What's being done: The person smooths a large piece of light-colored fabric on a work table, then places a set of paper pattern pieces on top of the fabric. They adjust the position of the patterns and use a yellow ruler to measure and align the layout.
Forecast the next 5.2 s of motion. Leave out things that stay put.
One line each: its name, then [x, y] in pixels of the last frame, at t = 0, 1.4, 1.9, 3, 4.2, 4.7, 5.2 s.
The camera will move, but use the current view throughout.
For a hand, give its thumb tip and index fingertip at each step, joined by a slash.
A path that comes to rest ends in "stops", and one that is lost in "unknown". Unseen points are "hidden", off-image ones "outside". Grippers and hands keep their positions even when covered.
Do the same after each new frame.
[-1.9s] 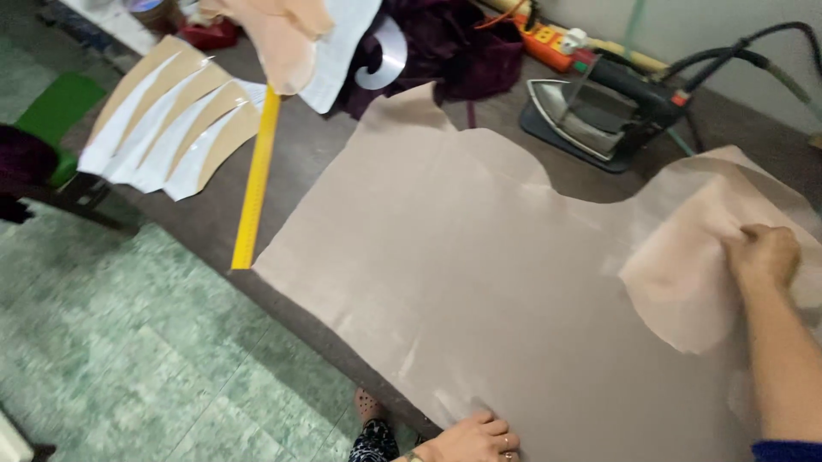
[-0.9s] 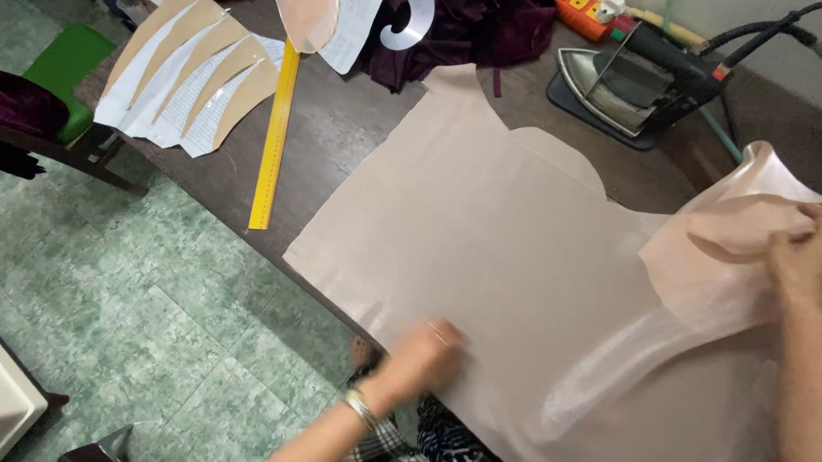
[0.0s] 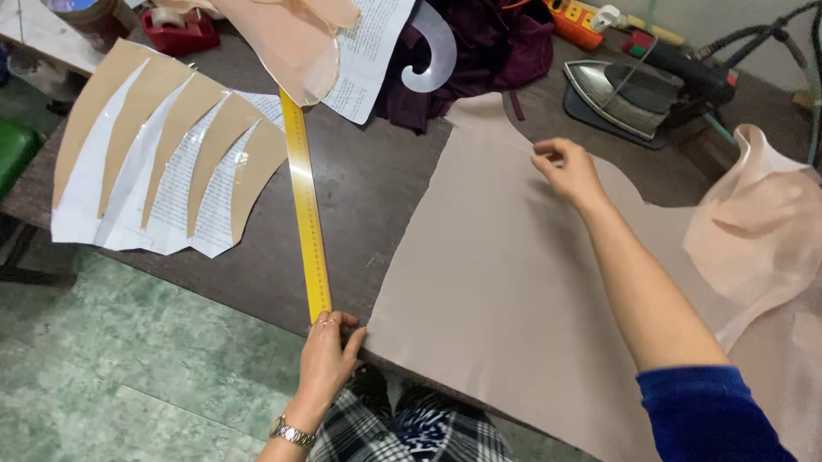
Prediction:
large beige satin fabric: [629, 314] [613, 303] [610, 306] [606, 290] [602, 301] stops
left hand: [363, 330]/[355, 328] [376, 340]/[367, 336] [371, 338]/[368, 333] [353, 328]/[370, 335] [358, 344]/[354, 358] stops
right hand: [535, 158]/[535, 151] [473, 121]/[472, 122] [494, 99]/[483, 81] [459, 129]/[460, 128] [452, 130]/[460, 130] [453, 130]/[460, 129] [458, 113]/[462, 114]

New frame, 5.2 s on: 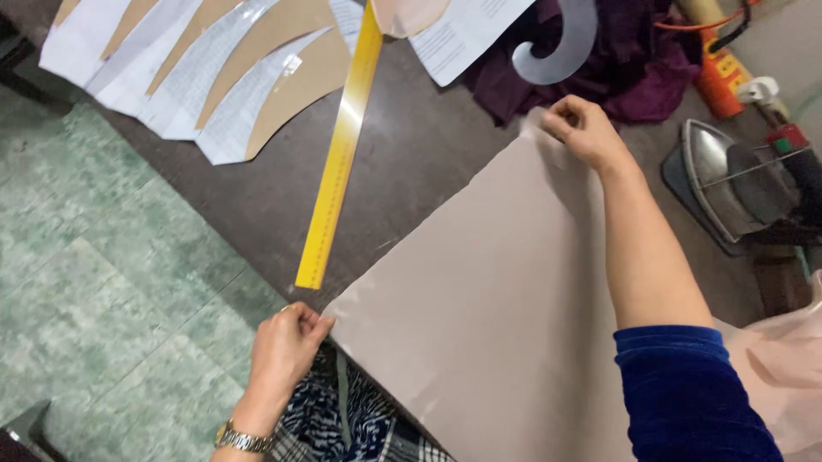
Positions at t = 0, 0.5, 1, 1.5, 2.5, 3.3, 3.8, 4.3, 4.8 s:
large beige satin fabric: [604, 385] [597, 384] [601, 385] [605, 390] [582, 428] [565, 424] stops
left hand: [331, 321]/[314, 334] [329, 316]/[315, 331] [328, 320]/[312, 334] [308, 304]/[287, 306] [307, 323]/[318, 325] stops
right hand: [546, 118]/[549, 122] [553, 129]/[555, 126] [581, 115]/[589, 101] [626, 283]/[623, 277] [360, 392]/[368, 380] [366, 390]/[366, 380] stops

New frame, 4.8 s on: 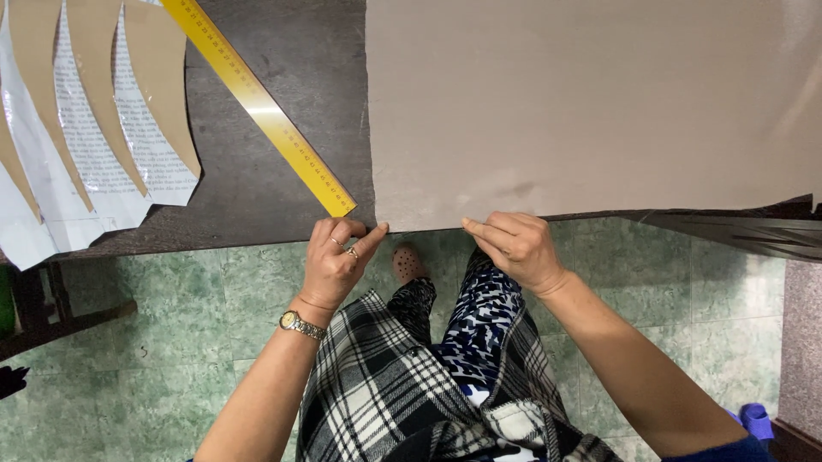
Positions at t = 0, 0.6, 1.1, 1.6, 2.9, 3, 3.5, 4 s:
large beige satin fabric: [672, 74] [679, 67] [688, 63] [679, 73] [678, 78] [680, 76] [675, 79] [665, 78]
left hand: [374, 235]/[385, 229] [436, 232]/[448, 227] [441, 229]/[448, 227] [442, 231]/[450, 228] [439, 232]/[447, 229] [444, 233]/[451, 228] [520, 226]/[520, 223] [513, 229]/[518, 222]
right hand: [474, 228]/[465, 225] [473, 227]/[464, 223] [493, 229]/[483, 220] [542, 218]/[535, 210] [542, 221]/[536, 218] [541, 221]/[536, 218] [539, 221]/[534, 218] [623, 213]/[620, 202]

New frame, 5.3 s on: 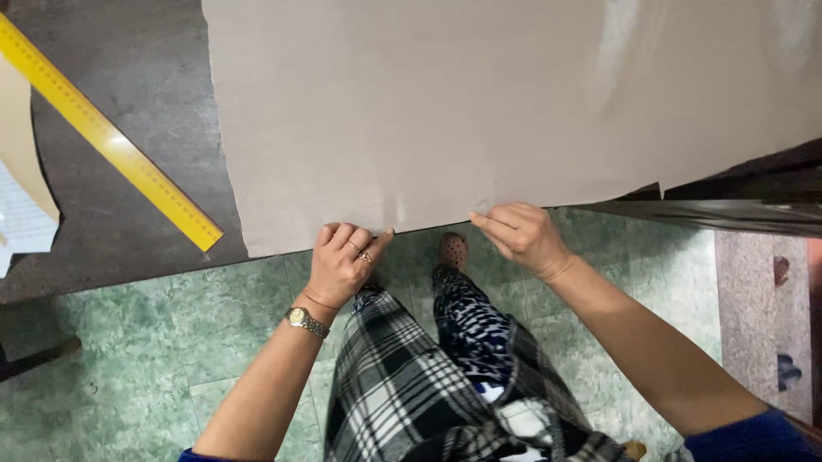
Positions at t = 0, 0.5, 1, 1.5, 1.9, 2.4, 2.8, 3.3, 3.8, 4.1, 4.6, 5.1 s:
large beige satin fabric: [520, 77] [527, 75] [533, 75] [529, 83] [528, 86] [528, 83] [533, 64] [546, 67] [545, 65] [546, 40] [540, 37] [531, 54]
left hand: [380, 240]/[386, 238] [440, 238]/[451, 229] [457, 234]/[461, 227] [454, 231]/[458, 227] [453, 227]/[459, 225] [451, 227]/[459, 224] [469, 230]/[472, 224] [513, 227]/[515, 220] [512, 223]/[514, 219] [511, 227]/[516, 217] [512, 222]/[520, 208] [505, 233]/[516, 215]
right hand: [481, 221]/[473, 218] [477, 224]/[473, 221] [498, 222]/[489, 215] [540, 216]/[531, 211] [537, 211]/[528, 208] [538, 212]/[529, 210] [536, 214]/[526, 212] [536, 215]/[529, 211] [677, 163]/[673, 150] [711, 63]/[701, 53] outside outside

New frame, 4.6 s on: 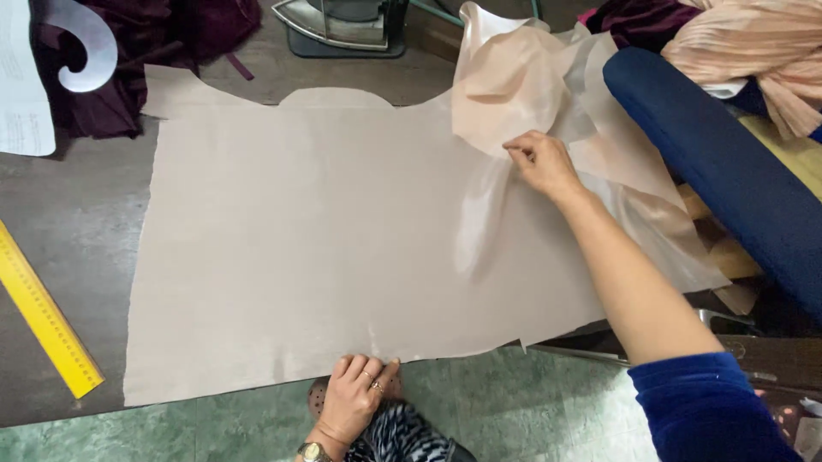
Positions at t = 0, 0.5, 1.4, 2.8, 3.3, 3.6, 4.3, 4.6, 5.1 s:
large beige satin fabric: [411, 225] [408, 233] [414, 227] [420, 239] [425, 240] [427, 240] [428, 234] [429, 230] [433, 226]
left hand: [388, 372]/[396, 358] [383, 382]/[395, 365] [388, 374]/[401, 355] [393, 368]/[393, 366] [395, 362]/[396, 361] [397, 359]/[398, 360] [401, 360]/[402, 360] [411, 363]/[415, 357] [455, 353]/[456, 349]
right hand: [511, 150]/[504, 148] [481, 106]/[462, 90] [467, 84]/[460, 85] [476, 356]/[468, 350] [468, 348]/[465, 346] stops

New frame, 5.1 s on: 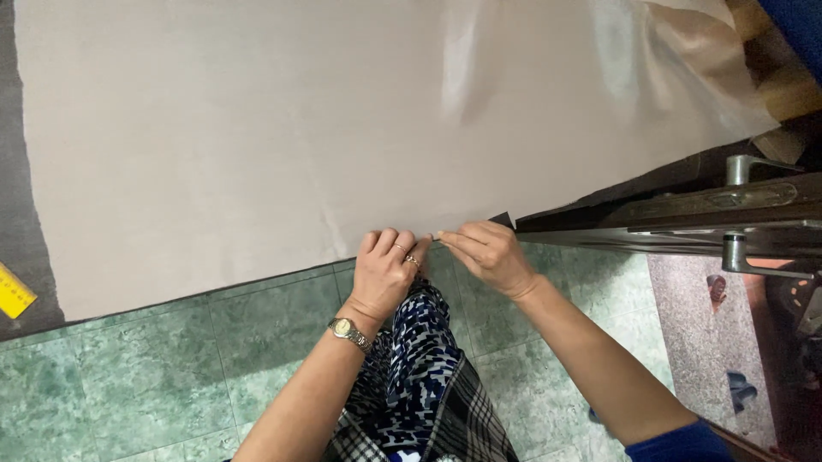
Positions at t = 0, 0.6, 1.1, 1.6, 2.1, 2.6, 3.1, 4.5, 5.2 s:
large beige satin fabric: [385, 92] [388, 92] [387, 93] [384, 97] [386, 95] [388, 88] [373, 97] [359, 82] [359, 82]
left hand: [428, 249]/[429, 244] [423, 247]/[427, 242] [422, 247]/[428, 242] [420, 247]/[426, 242] [422, 248]/[425, 243] [419, 250]/[423, 246] [416, 256]/[427, 239] [227, 295]/[224, 283] [212, 294]/[197, 277]
right hand: [447, 237]/[439, 235] [518, 223]/[515, 204] [521, 219]/[520, 210] [519, 219]/[516, 211] [519, 218]/[514, 218] [540, 225]/[548, 210] [499, 147]/[494, 142] [483, 86]/[468, 82] outside

